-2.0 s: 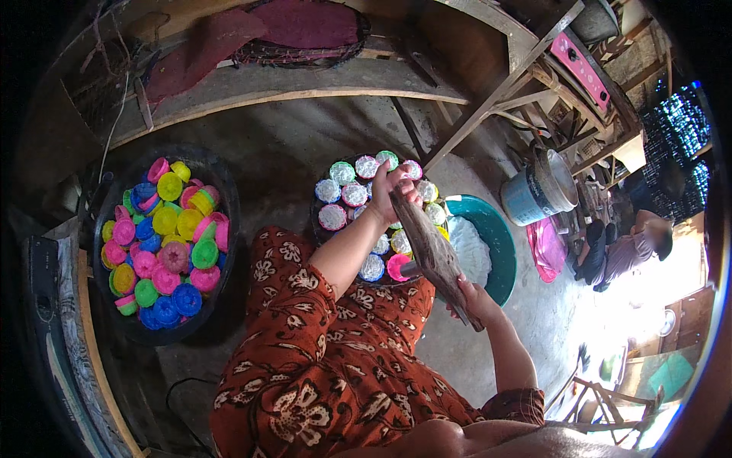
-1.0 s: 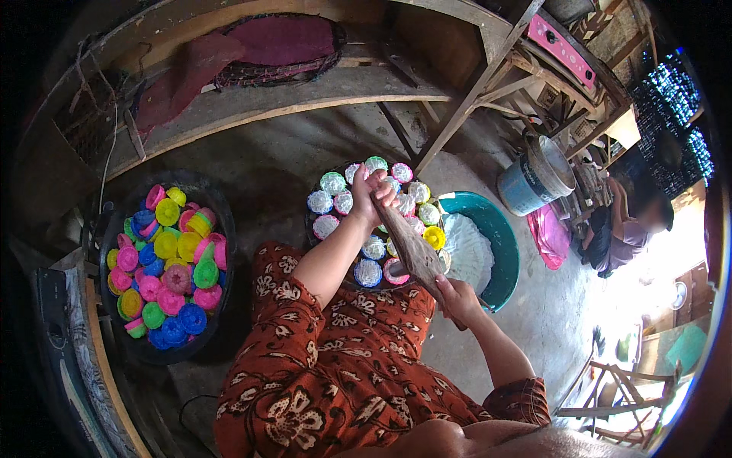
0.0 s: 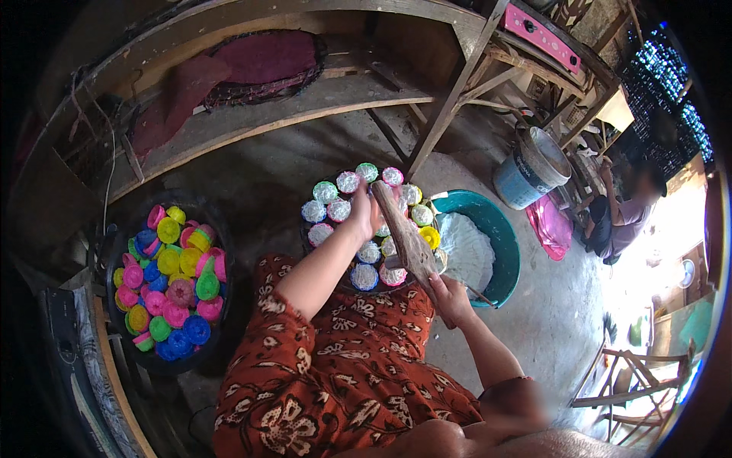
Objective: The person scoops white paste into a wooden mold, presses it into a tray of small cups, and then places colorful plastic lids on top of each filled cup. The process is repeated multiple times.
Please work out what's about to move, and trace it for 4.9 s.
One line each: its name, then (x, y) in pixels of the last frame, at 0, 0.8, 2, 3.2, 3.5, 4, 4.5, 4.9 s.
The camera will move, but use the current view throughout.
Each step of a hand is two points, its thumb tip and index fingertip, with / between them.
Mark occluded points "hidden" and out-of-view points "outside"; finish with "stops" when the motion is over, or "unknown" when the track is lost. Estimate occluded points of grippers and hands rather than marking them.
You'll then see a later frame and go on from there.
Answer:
wooden press plunger with white piston: (411, 246) (422, 246) (459, 213) (378, 179) (332, 178) (312, 203) (382, 240) (445, 287)
wooden press mold with metal barrel: (397, 259) (397, 252) (439, 269) (287, 171) (244, 165) (226, 180) (319, 172) (458, 245)
wooden-handled spatula: (477, 294) (477, 294) hidden (483, 304) (469, 293) (472, 296) (495, 278) (538, 262)
left hand: (364, 178)/(392, 187) (382, 249)/(373, 267) (467, 244)/(478, 227) (291, 165)/(303, 137) (237, 169)/(254, 136) (214, 189)/(231, 155) (353, 204)/(362, 171) (490, 245)/(490, 235)
right hand: (432, 275)/(433, 288) (437, 275)/(429, 285) (457, 225)/(477, 175) (464, 301)/(467, 300) (479, 301)/(480, 300) (460, 299)/(461, 298) (501, 283)/(505, 288) (544, 269)/(536, 258)

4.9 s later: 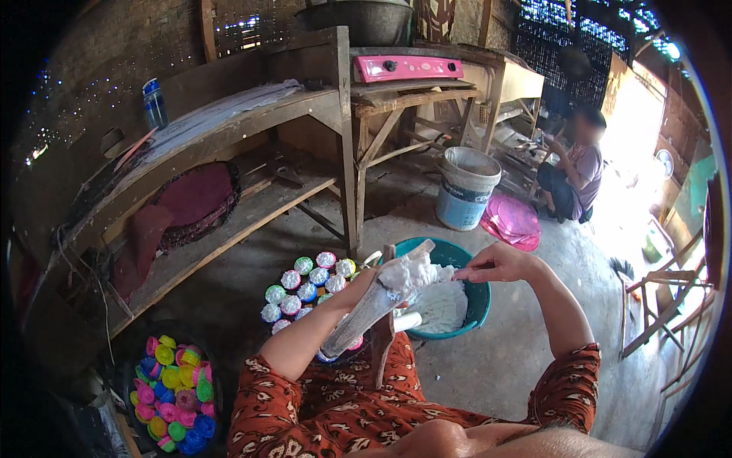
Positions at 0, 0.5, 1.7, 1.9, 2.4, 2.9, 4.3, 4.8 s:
wooden press plunger with white piston: (384, 334) (380, 344) (372, 354) (379, 346) (396, 335) (412, 325) (405, 335) (382, 309)
wooden press mold with metal barrel: (380, 295) (382, 302) (374, 314) (371, 312) (384, 317) (398, 294) (396, 283) (359, 266)
wooden-handled spatula: (464, 274) (459, 281) (474, 283) (470, 282) (451, 292) (441, 293) (445, 299) (433, 304)
left hand: (404, 283)/(409, 273) (394, 289)/(395, 277) (382, 297)/(386, 290) (383, 295)/(390, 284) (395, 311)/(397, 290) (405, 284)/(400, 266) (395, 274)/(395, 267) (374, 273)/(373, 262)
right hand: (471, 277)/(461, 270) (422, 295)/(424, 290) (470, 289)/(481, 288) (471, 287)/(476, 287) (442, 301)/(444, 302) (433, 292)/(437, 295) (433, 301)/(446, 299) (434, 305)/(448, 307)

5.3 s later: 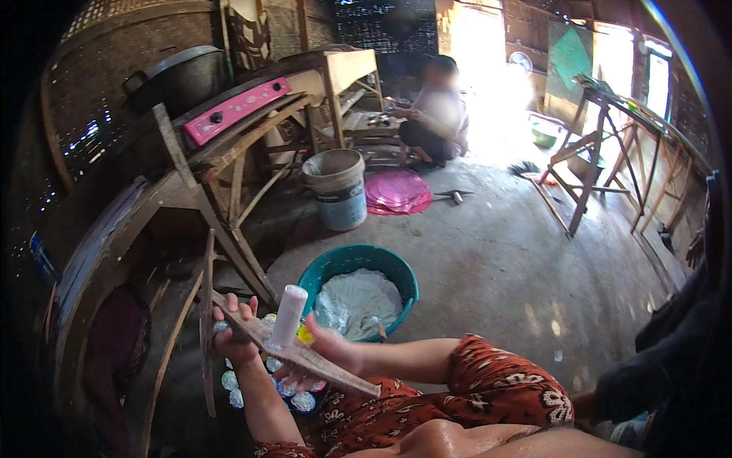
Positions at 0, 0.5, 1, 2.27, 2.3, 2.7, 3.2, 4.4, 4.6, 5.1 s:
wooden press plunger with white piston: (286, 350) (308, 287) (256, 318) outside outside outside outside (316, 306) (317, 314) (307, 324)
wooden press mold with metal barrel: (212, 326) (263, 344) (267, 350) hidden hidden hidden hidden (309, 335) (313, 335) (305, 343)
left hand: (230, 336)/(220, 318) (279, 342)/(269, 321) (291, 355)/(271, 331) (238, 435)/(209, 427) (239, 442)/(209, 433) (236, 452)/(207, 436) (245, 443)/(213, 429) (222, 299)/(248, 275) (233, 313)/(251, 291) (224, 321)/(241, 309)
right hand: (310, 319)/(277, 349) (317, 322)/(309, 267) (310, 371)/(275, 336) (313, 327)/(313, 320) (318, 328)/(319, 324) (320, 324)/(321, 319) (331, 366)/(313, 350) (349, 298)/(353, 333) (345, 305)/(352, 332) (333, 318)/(348, 338)

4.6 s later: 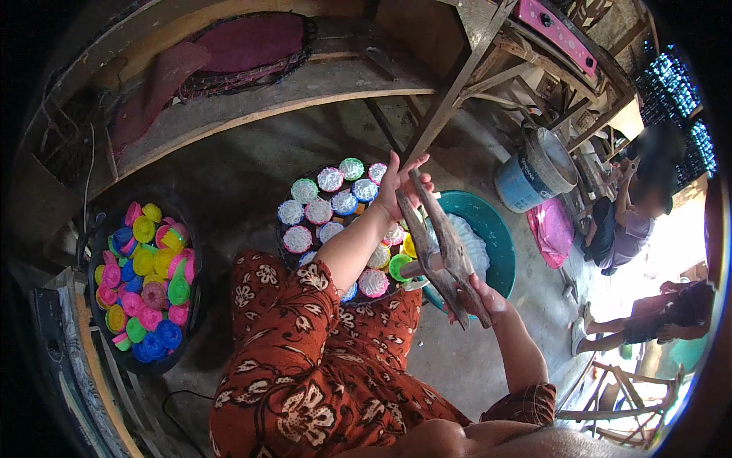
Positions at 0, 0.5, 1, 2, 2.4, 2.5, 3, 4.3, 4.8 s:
wooden press plunger with white piston: (452, 248) (434, 242) (438, 246) (430, 239) (466, 231) (461, 229) (436, 226) (435, 230) (451, 231)
wooden press mold with metal barrel: (426, 255) (412, 252) (419, 255) (417, 255) (443, 239) (440, 237) (421, 237) (420, 241) (433, 239)
left hand: (390, 151)/(426, 158) (372, 146)/(401, 158) (378, 152)/(404, 167) (379, 133)/(410, 146) (415, 119)/(452, 129) (413, 122)/(445, 132) (387, 137)/(410, 145) (394, 137)/(411, 154) (424, 216)/(416, 226)
right hand: (478, 275)/(446, 290) (458, 269)/(437, 288) (463, 274)/(447, 291) (449, 270)/(440, 278) (489, 266)/(465, 280) (487, 257)/(465, 276) (459, 249)/(452, 273) (455, 257)/(452, 279) (467, 262)/(452, 281)

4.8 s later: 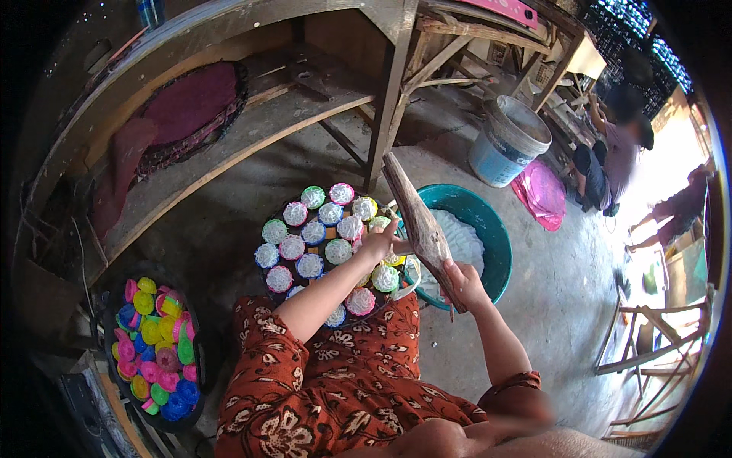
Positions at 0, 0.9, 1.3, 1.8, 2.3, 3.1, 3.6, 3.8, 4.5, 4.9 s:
wooden press plunger with white piston: (424, 231) (452, 223) (356, 232) (234, 298) (234, 304) (226, 309) stops
wooden press mold with metal barrel: (408, 244) (431, 229) hidden hidden hidden hidden hidden hidden hidden hidden
left hand: (398, 223)/(395, 233) (397, 266)/(383, 236) (369, 244)/(358, 221) (263, 286)/(251, 274) (264, 290)/(250, 278) (255, 293)/(241, 281) (257, 291)/(243, 278) (258, 290)/(243, 277) (257, 293)/(242, 281) (256, 295)/(240, 283)
right hand: (448, 258)/(440, 280) (464, 253)/(448, 269) (397, 261)/(388, 256) (414, 262)/(399, 242) (407, 269)/(393, 253) (385, 256)/(387, 252) (389, 253)/(392, 249) (386, 257)/(388, 251) (399, 255)/(397, 253) (400, 259)/(396, 252)

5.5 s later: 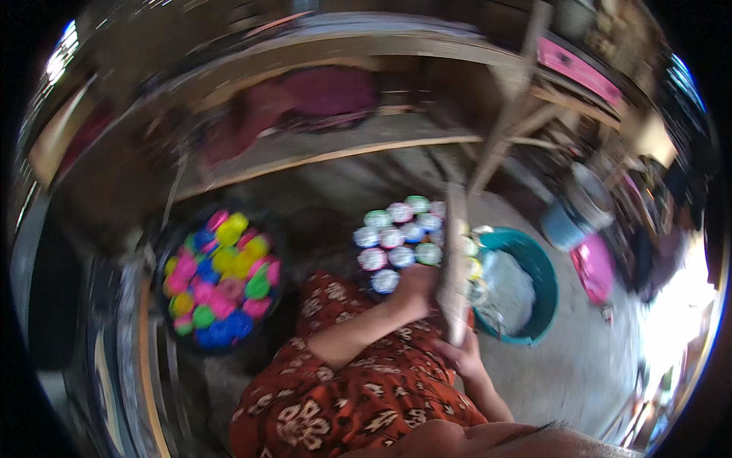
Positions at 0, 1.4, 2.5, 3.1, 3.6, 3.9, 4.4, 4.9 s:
yellow plastic cup lid: hidden hidden (400, 306) (420, 301) (451, 277) (489, 289) (476, 301) (451, 288)
yellow plastic cup lid: hidden hidden hidden (367, 323) (364, 316) (350, 308) (343, 314) (351, 318)
left hand: (445, 298)/(450, 278) (263, 240)/(252, 225) (390, 287)/(406, 287) (357, 310)/(375, 315) (349, 303)/(371, 309) (334, 296)/(355, 299) (329, 297)/(351, 301) (335, 300)/(358, 306)
right hand: (435, 347)/(439, 326) (465, 371)/(473, 365) (389, 316)/(399, 283) (406, 317)/(422, 284) (441, 289)/(456, 262) (475, 300)/(494, 277) (466, 311)/(479, 289) (450, 304)/(451, 274)

